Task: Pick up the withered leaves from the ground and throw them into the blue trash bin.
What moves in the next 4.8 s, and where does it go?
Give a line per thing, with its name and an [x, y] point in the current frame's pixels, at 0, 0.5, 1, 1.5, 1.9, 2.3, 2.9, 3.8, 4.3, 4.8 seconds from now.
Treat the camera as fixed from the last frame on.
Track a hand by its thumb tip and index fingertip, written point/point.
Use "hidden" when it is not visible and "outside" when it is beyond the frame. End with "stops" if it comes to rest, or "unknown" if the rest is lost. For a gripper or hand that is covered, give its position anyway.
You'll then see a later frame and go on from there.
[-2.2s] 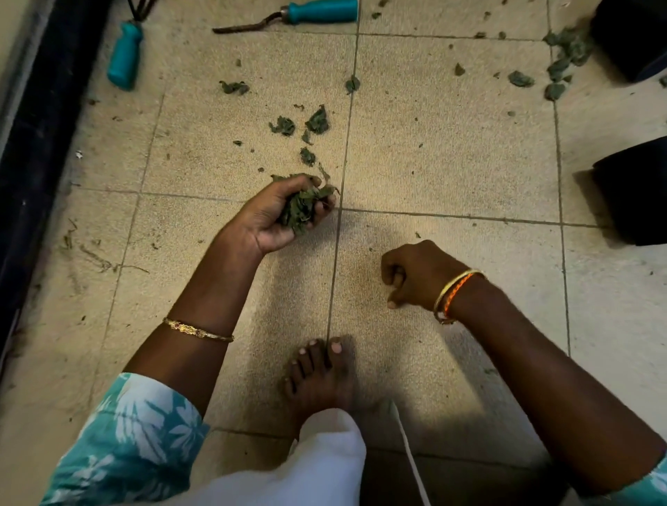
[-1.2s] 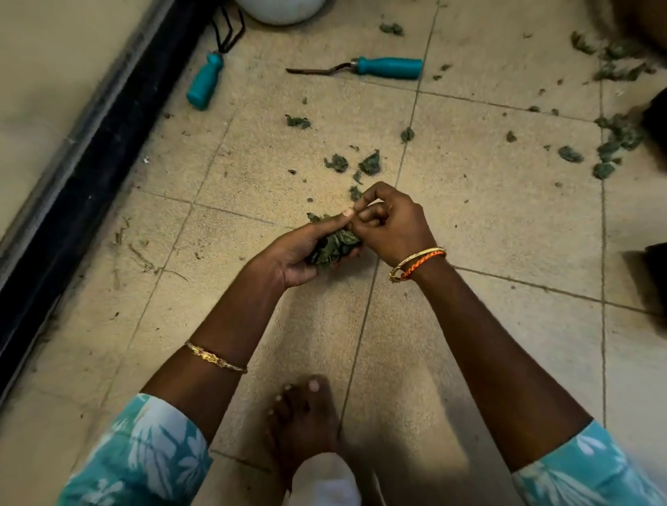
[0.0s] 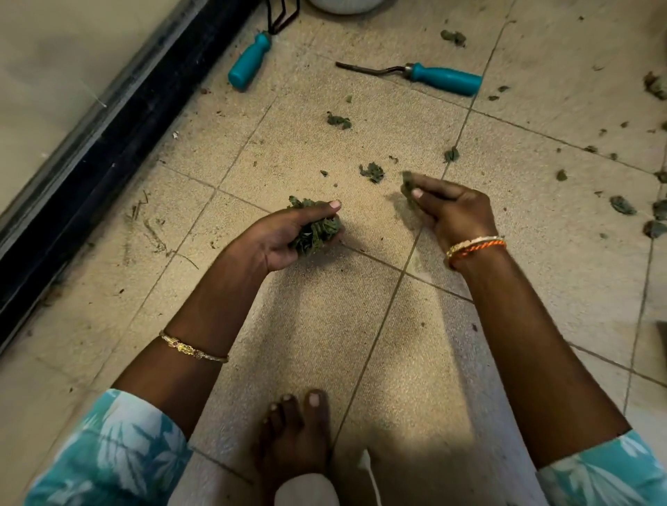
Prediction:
large bunch of withered leaves: [316, 230] [325, 210] [263, 206] [270, 220] [307, 230] [293, 213] [281, 208] [326, 197] [312, 198] [303, 204]
left hand: [339, 208]/[338, 213] [343, 183]/[352, 198] [279, 183]/[278, 182] [290, 200]/[289, 200] [329, 204]/[333, 216] [314, 196]/[313, 202] [298, 191]/[296, 191] [351, 183]/[349, 187] [335, 184]/[330, 184] [326, 192]/[321, 192]
right hand: [409, 199]/[406, 183] [347, 186]/[347, 164] [318, 198]/[335, 158] [365, 238]/[356, 233] [358, 192]/[351, 181] [338, 155]/[332, 131] [338, 158]/[325, 144] [396, 178]/[381, 150] [420, 200]/[412, 195] [365, 193]/[356, 188]

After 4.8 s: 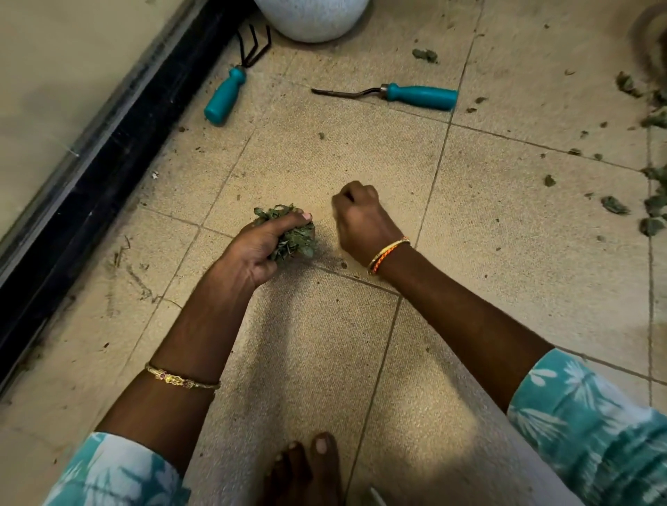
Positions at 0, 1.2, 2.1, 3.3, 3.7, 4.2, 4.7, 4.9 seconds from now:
large bunch of withered leaves: [290, 235] [370, 221] [479, 228] [518, 216] [535, 219] [586, 172] outside outside
left hand: [313, 220]/[308, 220] [401, 202]/[398, 207] [518, 219]/[505, 215] [555, 211]/[541, 206] [581, 209]/[564, 216] [636, 160]/[607, 164] outside outside
right hand: [353, 216]/[343, 212] [401, 207]/[412, 165] [543, 212]/[552, 196] [597, 227]/[587, 218] [614, 223]/[614, 208] [639, 163]/[643, 153] outside outside

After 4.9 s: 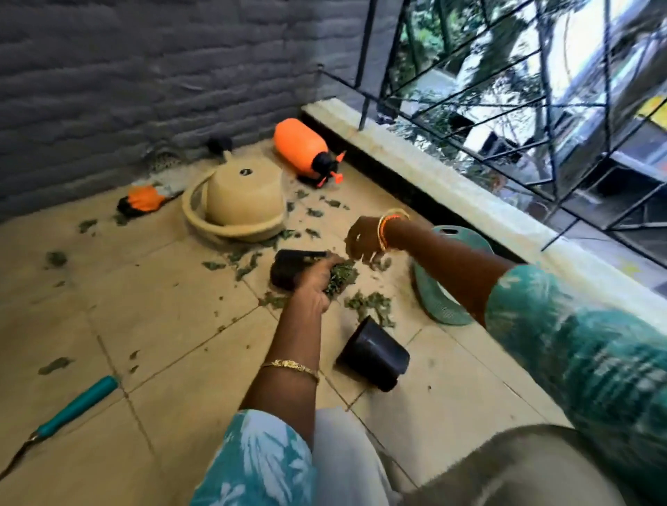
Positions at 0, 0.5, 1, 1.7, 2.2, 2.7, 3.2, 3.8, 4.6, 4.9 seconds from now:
large bunch of withered leaves: [339, 278] [340, 291] [323, 296] [329, 297] [340, 277] hidden hidden hidden hidden hidden
small pile of withered leaves: [371, 307] [371, 307] [371, 307] [352, 306] [422, 247] hidden hidden hidden hidden hidden
black plastic pot: [373, 355] [339, 361] [322, 356] stops
left hand: [344, 259]/[344, 264] [356, 278]/[353, 279] [342, 287]/[340, 288] [344, 288]/[341, 290] [366, 223]/[355, 237] unknown
right hand: [363, 256]/[359, 257] [339, 334]/[355, 330] [363, 313]/[395, 306] [352, 310]/[356, 306] [422, 230]/[428, 232] unknown

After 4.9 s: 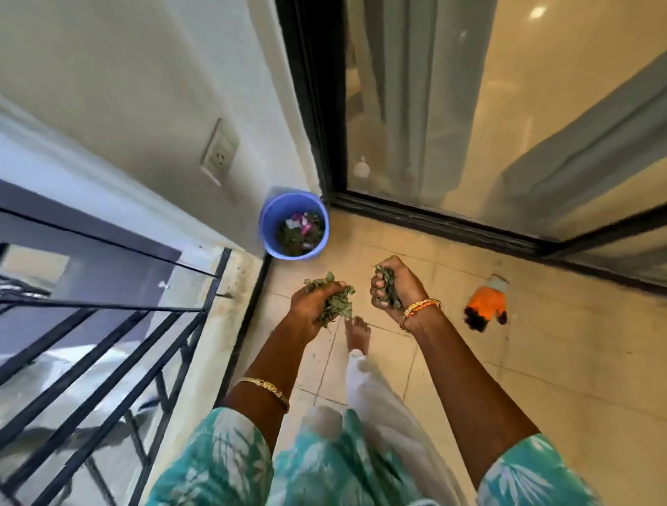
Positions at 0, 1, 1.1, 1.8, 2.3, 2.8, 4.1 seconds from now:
large bunch of withered leaves: [332, 300] [292, 233] [292, 233] [292, 233] [292, 233] hidden hidden
small pile of withered leaves: [387, 286] [304, 234] [304, 234] [304, 234] [304, 234] hidden hidden
left hand: [346, 288]/[343, 289] [276, 230]/[280, 234] [276, 233]/[279, 239] [356, 307]/[365, 273] outside outside outside
right hand: [381, 266]/[383, 276] [311, 213]/[309, 218] [314, 215]/[309, 219] [387, 341]/[416, 343] outside outside outside

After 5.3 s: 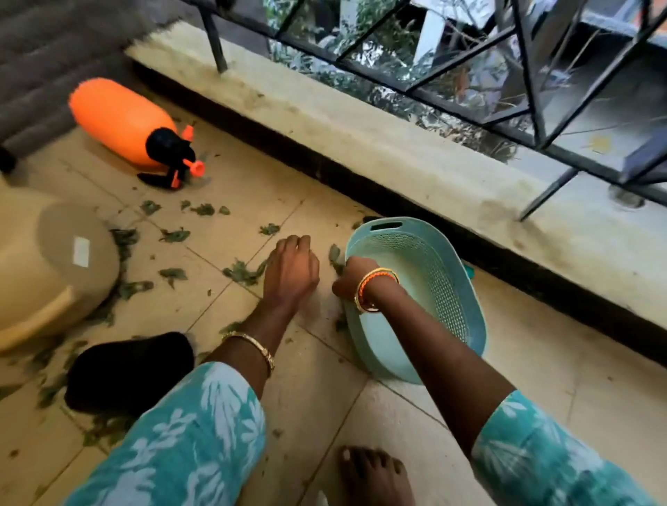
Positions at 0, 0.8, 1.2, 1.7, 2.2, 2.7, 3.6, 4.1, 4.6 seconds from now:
handful of withered leaves: hidden [373, 233] [373, 233] [373, 233] [373, 233] [363, 226] [345, 284] hidden hidden
teal plastic basket: [414, 300] [626, 401] [459, 415] stops
black trowel with teal handle: [469, 271] [469, 271] [417, 247] [435, 261] [468, 296] stops
left hand: [311, 252]/[306, 245] [382, 285]/[378, 273] [350, 273]/[348, 262] [356, 270]/[355, 260] [363, 265]/[362, 254] [324, 243]/[321, 234] [333, 257]/[359, 268] [299, 268]/[294, 279] [302, 279]/[319, 293]
right hand: [342, 281]/[350, 277] [401, 379]/[409, 349] [423, 271]/[427, 251] [446, 283]/[446, 258] [463, 290]/[472, 270] [368, 246]/[362, 207] [345, 273]/[334, 258] [342, 274]/[331, 248] [349, 283]/[341, 276]

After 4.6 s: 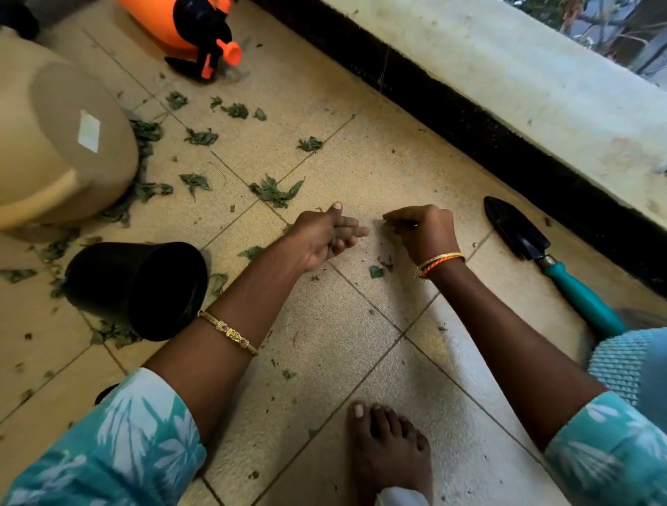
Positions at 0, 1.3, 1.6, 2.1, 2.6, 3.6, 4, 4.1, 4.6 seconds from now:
handful of withered leaves: hidden [317, 281] [306, 282] [284, 282] [263, 283] [226, 252] [212, 239] [213, 229] [274, 172]
left hand: [341, 209]/[358, 229] [314, 249]/[331, 265] [278, 255]/[286, 266] [247, 257]/[250, 274] [273, 247]/[283, 270] [238, 201]/[238, 214] [223, 203]/[237, 208] [224, 199]/[242, 203] [235, 165]/[268, 184]
right hand: [397, 223]/[388, 213] [323, 264]/[329, 235] [316, 237]/[315, 226] [299, 253]/[286, 238] [283, 274]/[274, 265] [282, 213]/[255, 188] [277, 193]/[262, 190] [275, 177]/[261, 171] [285, 173]/[259, 157]

